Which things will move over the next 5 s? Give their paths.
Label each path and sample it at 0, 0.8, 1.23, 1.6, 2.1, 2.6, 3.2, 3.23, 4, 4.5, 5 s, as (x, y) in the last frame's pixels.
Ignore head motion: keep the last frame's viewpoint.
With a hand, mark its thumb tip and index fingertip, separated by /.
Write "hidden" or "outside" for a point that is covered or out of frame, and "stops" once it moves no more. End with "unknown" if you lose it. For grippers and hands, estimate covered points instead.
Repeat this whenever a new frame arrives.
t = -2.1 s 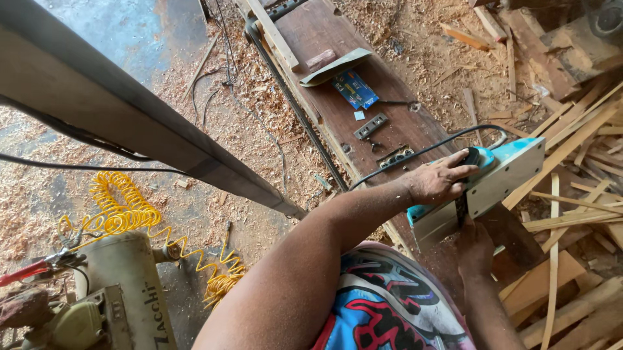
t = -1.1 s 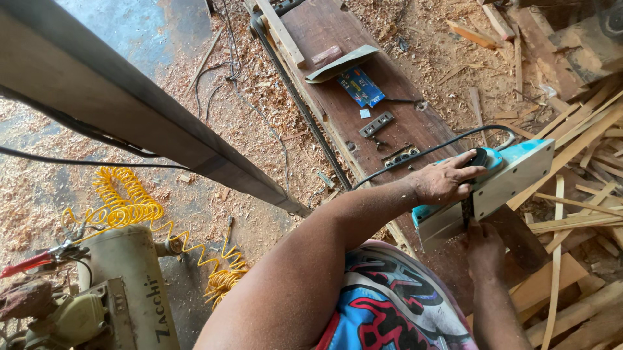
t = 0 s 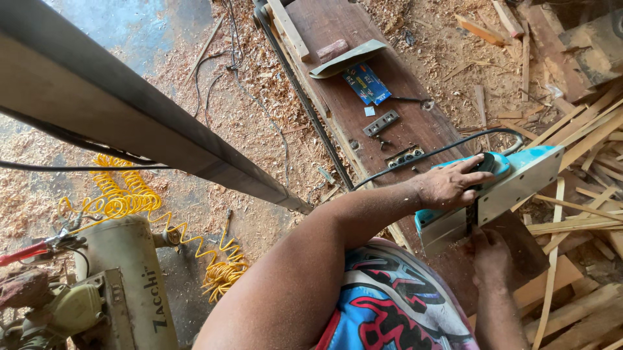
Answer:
turquoise electric hand planer: (489, 192) (485, 188) (495, 168) (484, 163) (479, 179) (490, 195) (491, 194) (492, 195) (487, 202) stops
small dark bolt: (384, 143) (384, 143) (384, 143) (386, 142) (493, 175) hidden hidden hidden hidden hidden hidden
left hand: (472, 196)/(494, 176) (468, 192)/(489, 171) (467, 191)/(481, 169) (463, 197)/(479, 174) (462, 201)/(482, 178) (460, 196)/(482, 184) (463, 201)/(485, 189) (464, 202)/(486, 190) (470, 199)/(487, 190) (471, 200)/(487, 192) (472, 201)/(490, 187)
right hand: (482, 228)/(474, 232) (476, 231)/(475, 235) (437, 139)/(440, 139) (386, 134)/(393, 132) (497, 150)/(492, 156) (463, 226)/(459, 226) (466, 220)/(462, 221) (466, 220)/(461, 222) (438, 218)/(439, 221) (433, 216)/(435, 220) (456, 215)/(451, 215)

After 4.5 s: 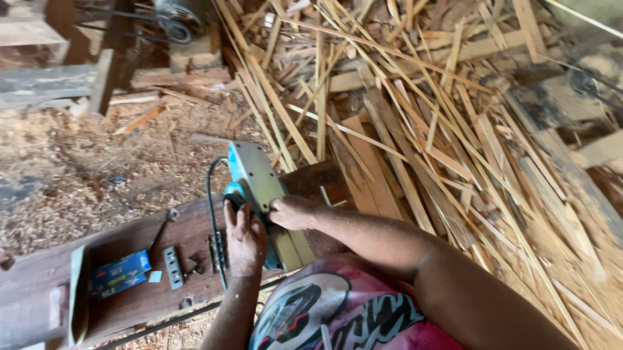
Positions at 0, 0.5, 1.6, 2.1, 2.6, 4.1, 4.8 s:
right hand: (279, 223)/(284, 220) (276, 210)/(276, 211) (273, 213)/(277, 217) (273, 215)/(275, 217) (274, 215)/(278, 218) (270, 214)/(269, 219) (273, 225)/(276, 221)

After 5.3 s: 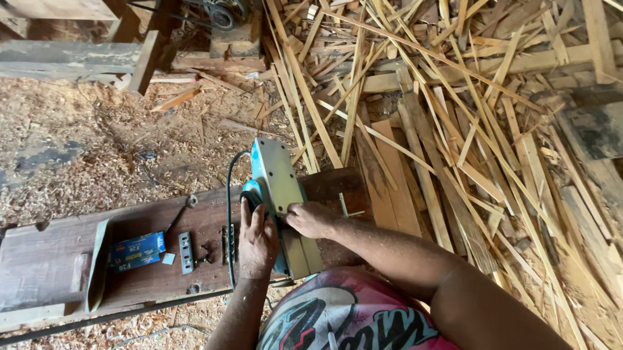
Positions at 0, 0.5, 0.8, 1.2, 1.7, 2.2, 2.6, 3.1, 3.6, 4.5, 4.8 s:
turquoise electric hand planer: (274, 204) (275, 204) (276, 204) (278, 204) (276, 205) (277, 205) (278, 205) (282, 203) (286, 203) (280, 193) (280, 195)
left hand: (267, 220)/(262, 203) (269, 221)/(263, 204) (269, 221)/(261, 203) (271, 222)/(264, 204) (269, 223)/(263, 205) (271, 220)/(264, 202) (270, 222)/(264, 205) (273, 221)/(264, 206) (278, 222)/(269, 206) (283, 235)/(276, 224) (232, 240)/(232, 239)
right hand: (291, 226)/(292, 222) (296, 223)/(295, 221) (293, 222)/(295, 220) (292, 225)/(296, 223) (290, 222)/(291, 221) (284, 222)/(284, 223) (285, 225)/(289, 222) (287, 223)/(291, 222) (294, 216)/(302, 220) (277, 220)/(287, 219) (290, 189)/(295, 191)

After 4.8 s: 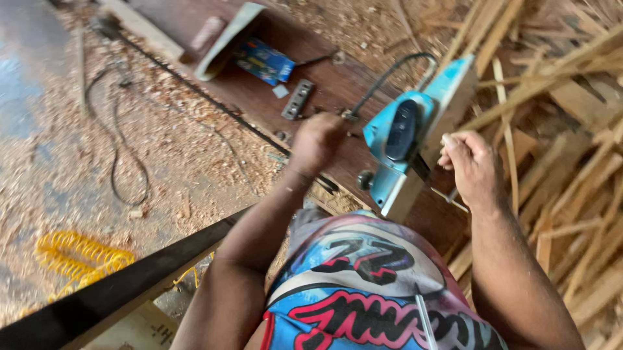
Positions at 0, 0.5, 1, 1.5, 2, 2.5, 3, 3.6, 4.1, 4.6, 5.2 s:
turquoise electric hand planer: (415, 134) (415, 134) (428, 128) (421, 118) (416, 119) (407, 126) (417, 124) (408, 133) (416, 130) (414, 129) (396, 141)
left hand: (343, 131)/(346, 130) (335, 111)/(328, 114) (413, 150)/(430, 114) (414, 137)/(424, 106) (408, 141)/(423, 109) (400, 147)/(414, 113) (403, 160)/(408, 122) (398, 156)/(400, 123) (406, 155)/(408, 120) (399, 152)/(411, 117) (396, 149)/(408, 116)
right hand: (449, 141)/(444, 145) (427, 165)/(427, 164) (424, 157)/(420, 158) (410, 157)/(408, 154) (409, 158)/(407, 158) (411, 164)/(409, 158) (422, 164)/(419, 166) (389, 158)/(385, 152) (413, 166)/(406, 156) (417, 155)/(414, 154) (398, 171)/(397, 171)

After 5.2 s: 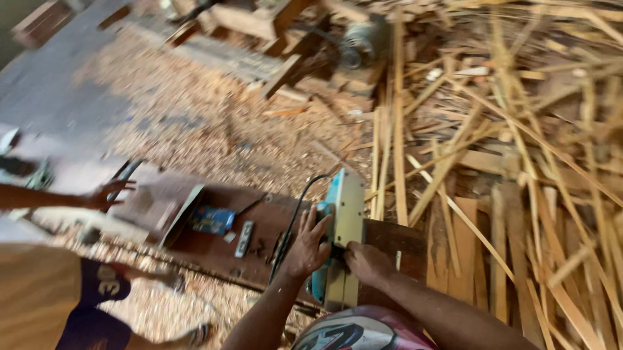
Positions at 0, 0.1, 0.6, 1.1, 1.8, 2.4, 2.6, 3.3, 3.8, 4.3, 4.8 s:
turquoise electric hand planer: (337, 233) (342, 230) (338, 222) (334, 216) (332, 221) (344, 228) (345, 227) (354, 221) stops
left hand: (329, 241)/(328, 213) (332, 241)/(330, 212) (328, 233)/(335, 211) (325, 229)/(332, 207) (322, 232)/(330, 213) (331, 236)/(337, 216) (331, 235)/(336, 215) (337, 237)/(341, 213) stops
right hand: (348, 256)/(350, 257) (353, 258)/(357, 255) (356, 257)/(359, 254) (347, 242)/(351, 240) (346, 247)/(348, 245) (351, 248)/(351, 244) (351, 244)/(355, 251) (366, 247)/(363, 240) (375, 243)/(372, 235) (367, 238)/(370, 241) (369, 246)/(361, 240)

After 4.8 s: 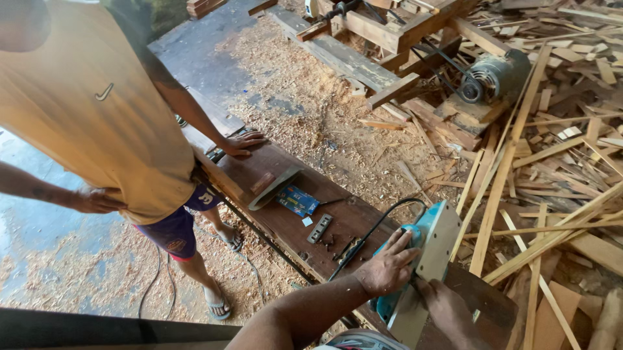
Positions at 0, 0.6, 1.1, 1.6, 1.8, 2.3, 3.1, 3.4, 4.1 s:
turquoise electric hand planer: (421, 261) (426, 259) (415, 249) (419, 244) (421, 247) (418, 244) (429, 246) (429, 256) (422, 252)
left hand: (403, 270)/(416, 250) (407, 266)/(419, 248) (407, 254)/(421, 238) (409, 248)/(424, 232) (410, 250)/(426, 235) (407, 250)/(422, 233) (410, 286)/(415, 283) (342, 232)/(342, 233) (401, 261)/(418, 235)
right hand: (427, 294)/(419, 284) (424, 285)/(425, 287) (418, 269)/(421, 274) (418, 267)/(422, 276) (420, 269)/(422, 274) (416, 268)/(420, 274) (430, 280)/(427, 292) (454, 291)/(451, 298) (429, 288)/(428, 294)

